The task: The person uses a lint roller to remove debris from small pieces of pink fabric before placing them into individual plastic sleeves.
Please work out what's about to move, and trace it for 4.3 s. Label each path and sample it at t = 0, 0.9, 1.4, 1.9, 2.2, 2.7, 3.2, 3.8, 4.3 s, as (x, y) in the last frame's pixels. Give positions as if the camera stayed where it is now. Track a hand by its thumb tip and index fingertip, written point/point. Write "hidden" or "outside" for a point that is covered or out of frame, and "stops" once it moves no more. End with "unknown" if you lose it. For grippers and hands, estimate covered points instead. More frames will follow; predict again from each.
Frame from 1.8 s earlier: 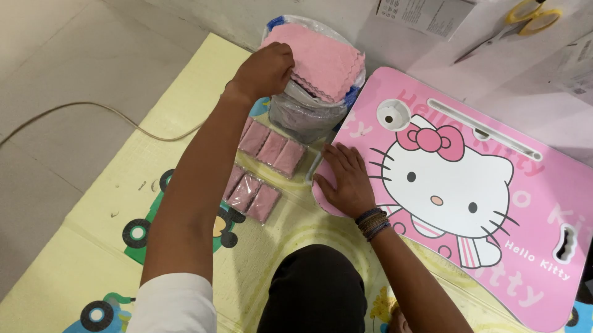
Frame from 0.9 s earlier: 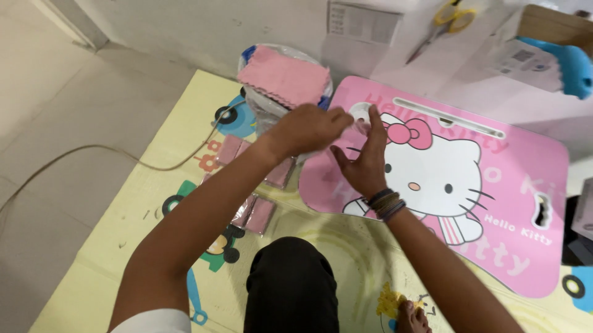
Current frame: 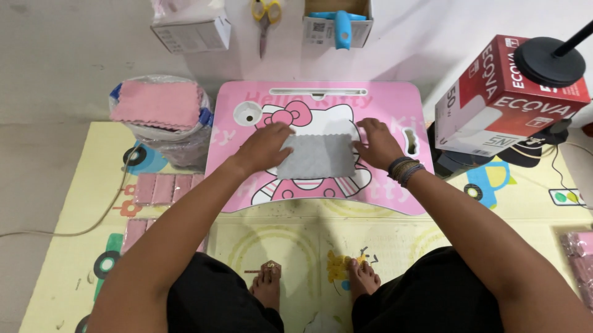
blue lint roller: (342, 23) (342, 23) (342, 23) (342, 23) (337, 23) (362, 59) (366, 154) (349, 117) (345, 161)
left hand: (291, 151)/(292, 135) (295, 196)/(302, 172) (284, 208)/(303, 170) (281, 210)/(301, 171) (280, 209)/(300, 171) (281, 205)/(302, 170) (278, 205)/(302, 178) (271, 201)/(288, 172) (269, 197)/(282, 169)
right hand: (356, 145)/(358, 125) (355, 172)/(349, 152) (350, 146)/(352, 125) (365, 27)/(343, 46) (339, 21)/(335, 28) (382, 100)/(386, 68) (378, 168)/(380, 154) (358, 127)/(360, 115) (355, 173)/(357, 159)

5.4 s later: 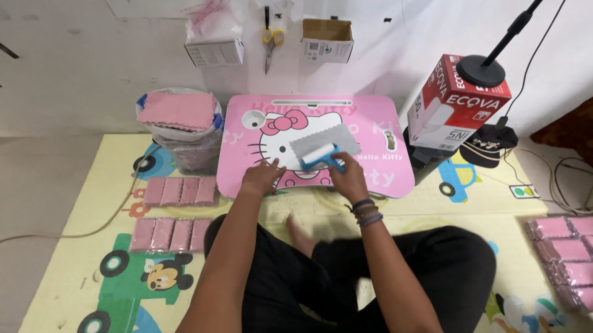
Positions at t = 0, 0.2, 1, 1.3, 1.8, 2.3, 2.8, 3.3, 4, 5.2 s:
blue lint roller: (322, 158) (319, 158) (316, 154) (312, 160) (298, 141) (325, 166) (328, 140) (332, 147) (343, 140) (352, 135)
left hand: (274, 193)/(286, 169) (275, 194)/(283, 167) (275, 193)/(277, 166) (277, 192)/(275, 171) (278, 191)/(273, 172) (295, 189)/(290, 170) (304, 188)/(305, 172) stops
right hand: (330, 167)/(331, 157) (327, 167)/(327, 159) (325, 167)/(324, 155) (319, 174)/(319, 162) (304, 153)/(305, 144) (337, 180)/(336, 169) (335, 151)/(336, 141) (340, 162)/(341, 150) (353, 148)/(353, 140) (363, 145)/(363, 136)

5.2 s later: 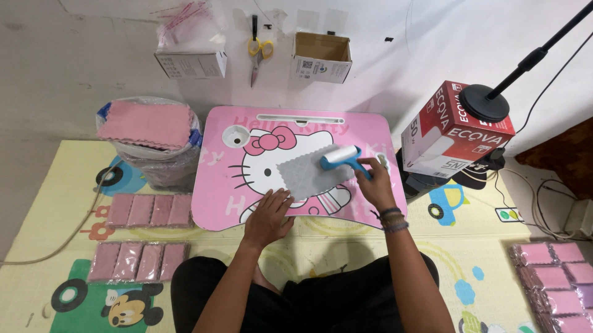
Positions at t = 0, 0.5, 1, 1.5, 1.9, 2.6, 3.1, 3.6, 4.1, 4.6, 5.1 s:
blue lint roller: (345, 159) (343, 157) (334, 184) (314, 153) (333, 188) (290, 162) (286, 159) (371, 123) (330, 41) (330, 64) (330, 64)
left hand: (293, 216)/(293, 199) (296, 219)/(293, 199) (297, 219)/(293, 199) (298, 218)/(294, 198) (291, 213)/(287, 197) (270, 195)/(268, 187) (278, 201)/(276, 193) (286, 203)/(280, 201) (287, 202)/(282, 199) (287, 202)/(282, 199) (271, 191)/(271, 190)
right hand: (357, 173)/(357, 162) (355, 171)/(355, 160) (348, 200)/(347, 188) (324, 166)/(325, 157) (346, 205)/(345, 192) (300, 177)/(300, 166) (291, 176)/(286, 177) (369, 131)/(364, 129) (330, 72)/(322, 64) (354, 62)/(323, 69) (281, 221)/(295, 180)

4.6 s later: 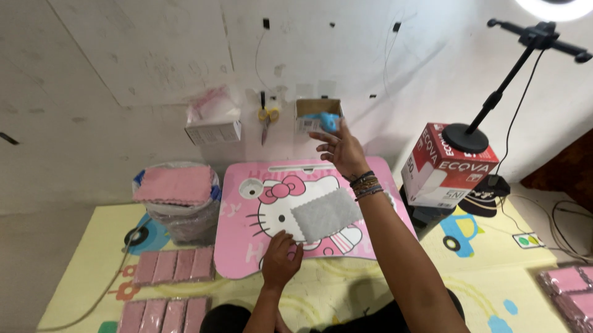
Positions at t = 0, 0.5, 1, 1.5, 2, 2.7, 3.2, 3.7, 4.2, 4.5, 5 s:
pink and gray scalloped cloth: (326, 215) (324, 214) (323, 239) (325, 230) (322, 233) (321, 232) (321, 231) (320, 232) (320, 233) (321, 232) (315, 227)
left hand: (300, 244)/(295, 242) (285, 235)/(285, 234) (300, 248)/(303, 239) (315, 245)/(305, 228) (310, 243)/(305, 227) (309, 242)/(309, 231) (308, 241)/(308, 232) stops
right hand: (343, 118)/(319, 126) (296, 265)/(306, 224) (330, 264)/(323, 264) (341, 228)/(338, 227) (339, 236)/(336, 226) (338, 236)/(336, 226) (338, 235)/(336, 225) (337, 236)/(335, 226) (337, 235)/(337, 225) (338, 234)/(339, 225) (331, 225)/(329, 216)

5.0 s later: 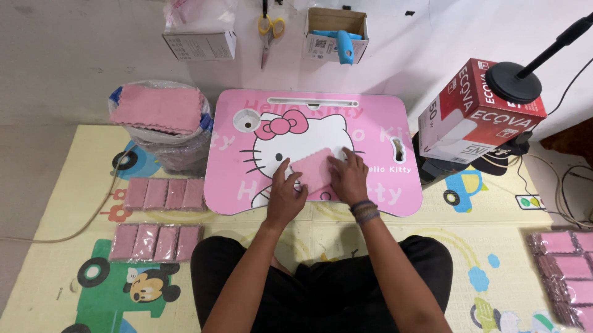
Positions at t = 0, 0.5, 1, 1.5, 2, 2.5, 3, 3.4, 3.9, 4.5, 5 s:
blue lint roller: (343, 42) (343, 42) (343, 42) (342, 42) (354, 21) (340, 168) (339, 166) (341, 155) (349, 197) (332, 180) (341, 160)
left hand: (305, 186)/(301, 175) (305, 185)/(301, 176) (302, 190)/(297, 178) (302, 193)/(298, 182) (308, 210)/(304, 195) (305, 209)/(303, 200) (303, 206)/(292, 183) (302, 206)/(293, 181) (301, 206)/(293, 181) (293, 194)/(287, 176) (285, 191)/(286, 178)
right hand: (331, 170)/(330, 160) (314, 184)/(325, 164) (321, 170)/(330, 153) (355, 33)/(332, 48) (353, 60)/(344, 45) (343, 188)/(339, 183) (342, 184)/(339, 181) (352, 172)/(348, 170) (364, 215)/(361, 210) (353, 181)/(351, 184) (366, 164)/(363, 167)

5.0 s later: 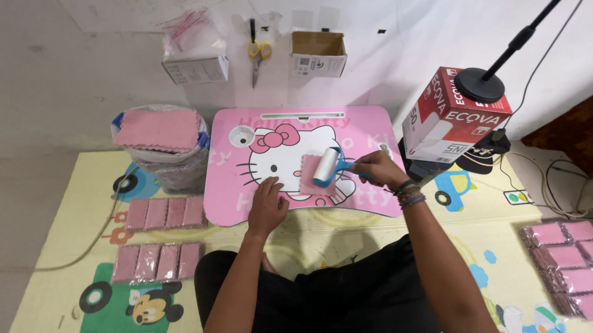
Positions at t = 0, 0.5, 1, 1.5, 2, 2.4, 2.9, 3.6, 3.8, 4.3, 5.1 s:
blue lint roller: (333, 166) (317, 164) (325, 155) (333, 173) (333, 172) (343, 198) (321, 179) (334, 195) (349, 189) (332, 161) (347, 195)
left hand: (282, 198)/(282, 186) (281, 199)/(282, 187) (300, 202)/(297, 193) (313, 217)/(312, 200) (313, 218)/(313, 199) (307, 214)/(301, 196) (296, 206)/(280, 191) (295, 204)/(281, 190) (313, 209)/(306, 191) (315, 216)/(314, 196) (314, 215)/(313, 197)
right hand: (356, 168)/(354, 171) (335, 163)/(337, 171) (338, 168)/(332, 172) (343, 190)/(340, 190) (344, 189)/(341, 188) (357, 216)/(352, 215) (334, 192)/(331, 192) (350, 210)/(345, 209) (365, 204)/(358, 203) (343, 173)/(340, 175) (361, 212)/(356, 211)

